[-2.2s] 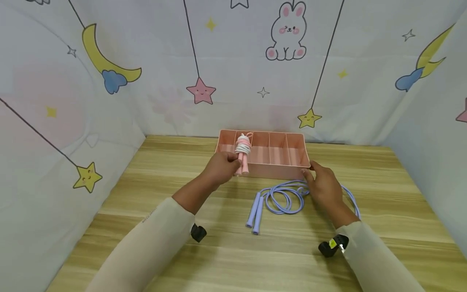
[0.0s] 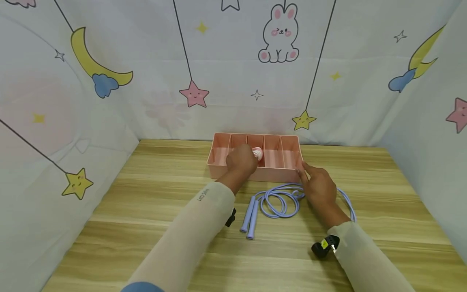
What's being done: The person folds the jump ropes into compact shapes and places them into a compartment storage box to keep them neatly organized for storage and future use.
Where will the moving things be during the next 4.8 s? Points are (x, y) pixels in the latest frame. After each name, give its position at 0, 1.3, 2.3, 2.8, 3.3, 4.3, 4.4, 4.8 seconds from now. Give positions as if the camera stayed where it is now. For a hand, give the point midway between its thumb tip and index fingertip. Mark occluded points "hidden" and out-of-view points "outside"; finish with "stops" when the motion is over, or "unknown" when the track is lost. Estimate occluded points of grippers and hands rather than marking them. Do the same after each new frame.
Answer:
light blue jump rope: (279, 202) (279, 202) (278, 202) (273, 208) (266, 209) (273, 196) (273, 195) (259, 205)
left hand: (248, 158) (250, 175) (242, 213) (237, 211) (245, 216) (241, 223) (242, 224) (251, 207)
right hand: (295, 165) (296, 167) (287, 184) (274, 193) (257, 203) (276, 196) (275, 196) (253, 214)

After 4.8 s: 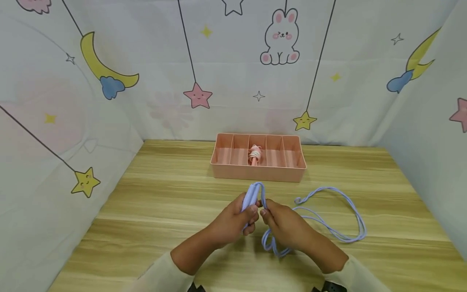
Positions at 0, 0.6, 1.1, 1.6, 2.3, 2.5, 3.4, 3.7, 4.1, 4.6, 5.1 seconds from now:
light blue jump rope: (261, 203) (253, 204) (249, 206) (250, 200) (246, 201) (243, 203) (269, 234) (259, 214) (258, 210) (264, 227) (261, 209)
left hand: (254, 204) (249, 197) (245, 194) (243, 190) (240, 185) (239, 187) (258, 239) (253, 226) (252, 219) (252, 232) (249, 217)
right hand: (255, 211) (253, 217) (266, 200) (251, 222) (262, 219) (260, 222) (261, 214) (263, 222) (258, 237) (251, 240) (274, 219)

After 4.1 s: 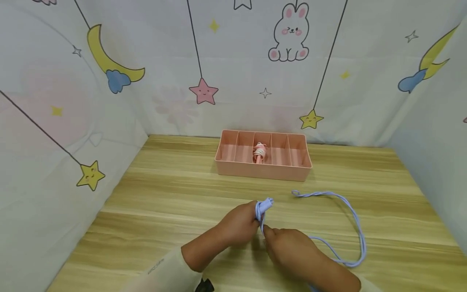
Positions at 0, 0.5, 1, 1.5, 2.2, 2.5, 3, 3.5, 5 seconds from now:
light blue jump rope: (263, 209) (269, 226) (266, 208) (259, 198) (272, 225) (286, 237) (258, 198) (265, 209) (266, 218)
left hand: (256, 218) (256, 230) (254, 215) (251, 209) (252, 226) (265, 239) (253, 209) (248, 214) (248, 223)
right hand: (262, 236) (256, 239) (278, 218) (269, 233) (266, 213) (274, 198) (267, 228) (258, 237) (263, 231)

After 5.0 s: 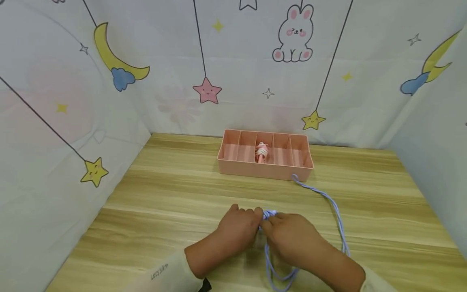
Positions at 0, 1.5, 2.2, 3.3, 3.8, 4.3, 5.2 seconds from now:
light blue jump rope: (269, 217) (259, 198) (282, 234) (260, 211) (278, 233) (248, 184) (282, 244)
left hand: (250, 221) (246, 209) (260, 229) (239, 211) (260, 227) (238, 194) (259, 238)
right hand: (265, 230) (273, 230) (274, 205) (262, 224) (280, 204) (262, 251) (279, 198)

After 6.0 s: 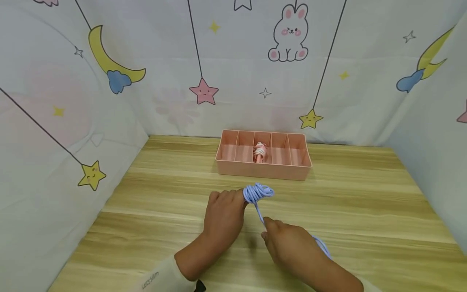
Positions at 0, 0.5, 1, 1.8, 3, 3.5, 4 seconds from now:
light blue jump rope: (257, 193) (264, 231) (274, 229) (268, 223) (259, 200) (246, 184) (254, 198)
left hand: (243, 199) (245, 226) (259, 228) (246, 223) (252, 206) (234, 196) (240, 207)
right hand: (260, 226) (266, 225) (271, 223) (275, 235) (257, 225) (274, 224) (289, 215)

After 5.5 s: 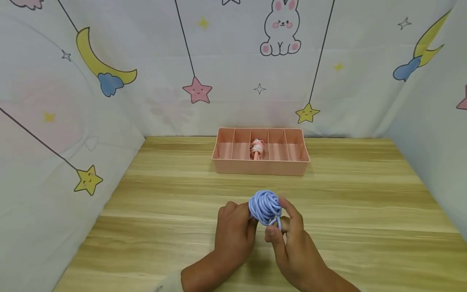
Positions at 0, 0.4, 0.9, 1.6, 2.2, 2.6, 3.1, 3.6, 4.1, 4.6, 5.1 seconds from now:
light blue jump rope: (264, 207) (266, 207) (256, 210) (246, 208) (268, 213) (265, 213) (274, 219) (294, 266) (249, 206) (264, 216) (268, 221)
left hand: (252, 214) (255, 215) (256, 212) (248, 210) (257, 221) (256, 220) (255, 231) (274, 252) (245, 217) (254, 228) (255, 230)
right hand: (272, 211) (273, 212) (283, 224) unknown

